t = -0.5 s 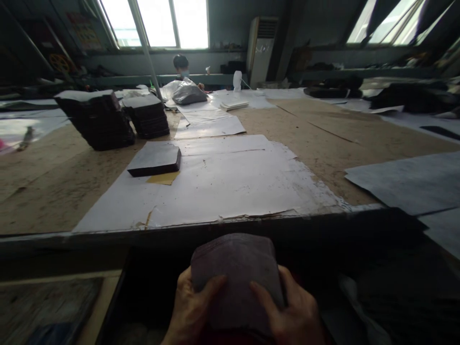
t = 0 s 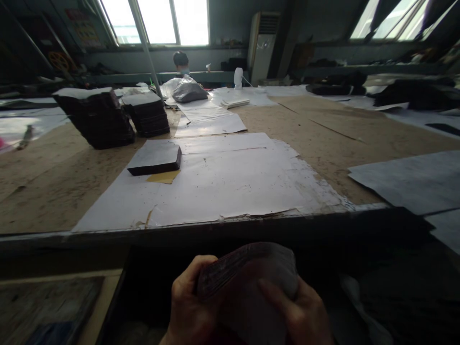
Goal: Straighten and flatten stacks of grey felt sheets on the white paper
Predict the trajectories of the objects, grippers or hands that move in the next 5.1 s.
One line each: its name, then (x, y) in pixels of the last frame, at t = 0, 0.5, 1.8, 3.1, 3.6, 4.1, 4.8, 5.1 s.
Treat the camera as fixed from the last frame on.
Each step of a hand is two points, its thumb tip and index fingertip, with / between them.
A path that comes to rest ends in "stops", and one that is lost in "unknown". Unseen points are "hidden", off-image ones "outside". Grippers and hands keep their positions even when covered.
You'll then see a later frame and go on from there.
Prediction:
grey felt sheet stack: (248, 292) (255, 289) (260, 287) hidden (270, 263) (254, 217) (254, 202) (249, 208)
left hand: (230, 276)/(218, 266) (228, 276)/(232, 256) (231, 264)/(236, 256) unknown
right hand: (263, 281)/(262, 274) (265, 274)/(261, 273) (278, 282)/(272, 267) unknown

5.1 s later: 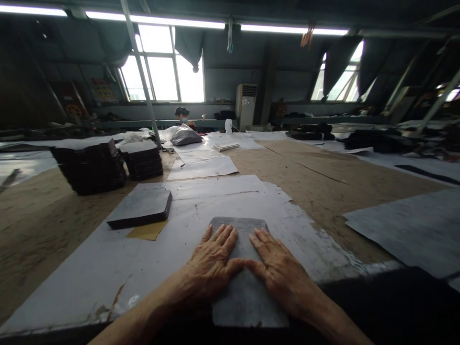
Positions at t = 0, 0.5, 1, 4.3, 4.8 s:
grey felt sheet stack: (243, 272) (244, 273) (245, 272) outside (245, 320)
left hand: (243, 258)/(237, 230) (228, 243)/(225, 224) (223, 239)/(202, 204) outside unknown
right hand: (246, 257)/(250, 234) (252, 244)/(252, 220) (262, 233)/(259, 230) outside unknown

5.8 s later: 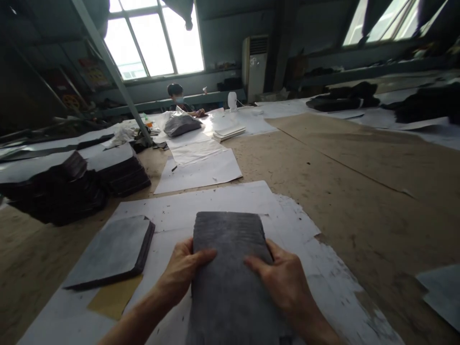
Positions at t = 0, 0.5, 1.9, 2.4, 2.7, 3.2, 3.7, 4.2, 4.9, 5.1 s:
grey felt sheet stack: (231, 280) (227, 244) (228, 224) (223, 222) (225, 226) (225, 226) (228, 230) (228, 227) stops
left hand: (217, 251)/(216, 248) (213, 215)/(214, 213) (213, 201)/(210, 195) (206, 204)/(198, 193) (211, 225)/(207, 203) (213, 225)/(208, 202) (213, 224)/(208, 203) (212, 225)/(206, 204) (211, 224)/(206, 204) (211, 222)/(205, 202)
right hand: (248, 258)/(248, 248) (241, 214)/(237, 217) (233, 201)/(241, 199) (240, 205)/(254, 185) (243, 223)/(246, 208) (237, 234)/(241, 213) (243, 206)/(249, 204) (238, 201)/(239, 191) (241, 201)/(250, 208) (243, 204)/(249, 210)

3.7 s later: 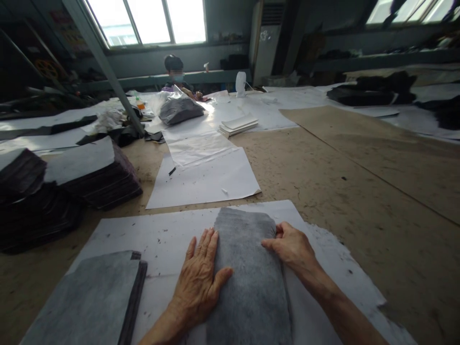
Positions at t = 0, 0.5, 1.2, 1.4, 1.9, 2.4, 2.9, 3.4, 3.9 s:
grey felt sheet stack: (248, 278) (248, 274) (246, 272) (247, 272) (245, 271) (245, 273) (244, 270) (243, 270) (243, 276)
left hand: (226, 267)/(218, 233) (224, 267)/(216, 235) (223, 265)/(215, 234) (223, 263)/(215, 232) stops
right hand: (265, 239)/(273, 235) (258, 230)/(259, 214) (263, 232)/(276, 245) (266, 236)/(274, 247) (265, 239)/(273, 247) (261, 226)/(261, 216) (264, 230)/(277, 240) (264, 232)/(276, 239) (266, 227)/(274, 216)

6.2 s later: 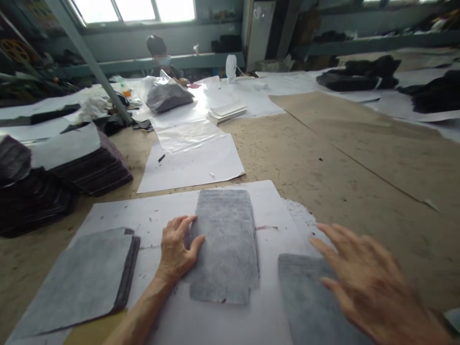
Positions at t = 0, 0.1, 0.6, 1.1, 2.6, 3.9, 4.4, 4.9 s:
left hand: (200, 234)/(196, 218) (200, 234)/(197, 222) (199, 231)/(197, 231) (197, 232)/(194, 229) (210, 213)/(211, 206) (208, 240)/(206, 214) (210, 226)/(207, 206) (204, 198)/(206, 192)
right hand: (335, 267)/(313, 243) (276, 254)/(264, 241) (243, 220)/(255, 215) unknown

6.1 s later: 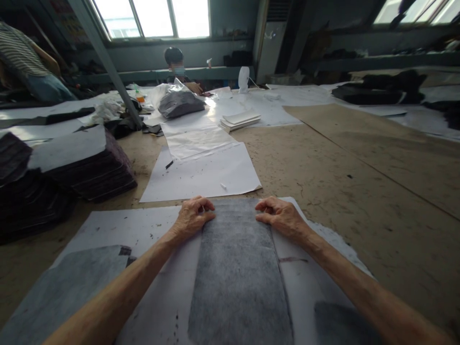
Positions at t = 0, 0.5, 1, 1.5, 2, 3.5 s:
left hand: (211, 214)/(212, 211) (211, 211)/(209, 213) (209, 231)/(211, 223) (208, 238)/(202, 235) (209, 231)/(202, 237) (208, 234)/(204, 225)
right hand: (258, 215)/(257, 208) (255, 210)/(257, 213) (262, 220)/(261, 217) (258, 232)/(262, 233) (261, 233)/(264, 236) (262, 229)/(270, 234)

